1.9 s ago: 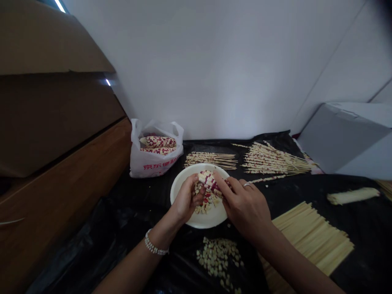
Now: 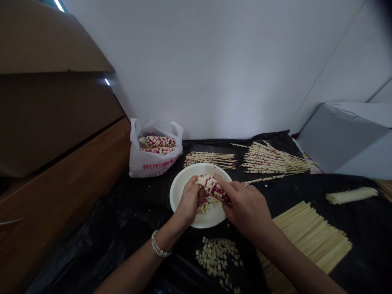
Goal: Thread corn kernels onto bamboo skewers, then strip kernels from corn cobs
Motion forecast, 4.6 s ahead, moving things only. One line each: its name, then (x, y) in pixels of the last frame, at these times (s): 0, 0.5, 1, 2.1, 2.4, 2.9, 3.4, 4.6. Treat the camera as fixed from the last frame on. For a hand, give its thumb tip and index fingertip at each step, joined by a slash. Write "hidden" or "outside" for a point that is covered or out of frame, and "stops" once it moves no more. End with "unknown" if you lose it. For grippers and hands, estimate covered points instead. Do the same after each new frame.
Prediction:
left hand: (205, 183)/(202, 185) (201, 180)/(201, 182) (204, 188)/(203, 182) (205, 183)/(205, 185) (207, 192)/(205, 184) (206, 189)/(205, 182) (208, 185)/(206, 183) (205, 182)/(206, 183)
right hand: (226, 198)/(216, 177) (228, 193)/(217, 173) (228, 197)/(217, 174) (228, 193)/(215, 175) (227, 194)/(217, 173) (226, 194)/(215, 174) (225, 194)/(215, 174) (228, 190)/(217, 171)

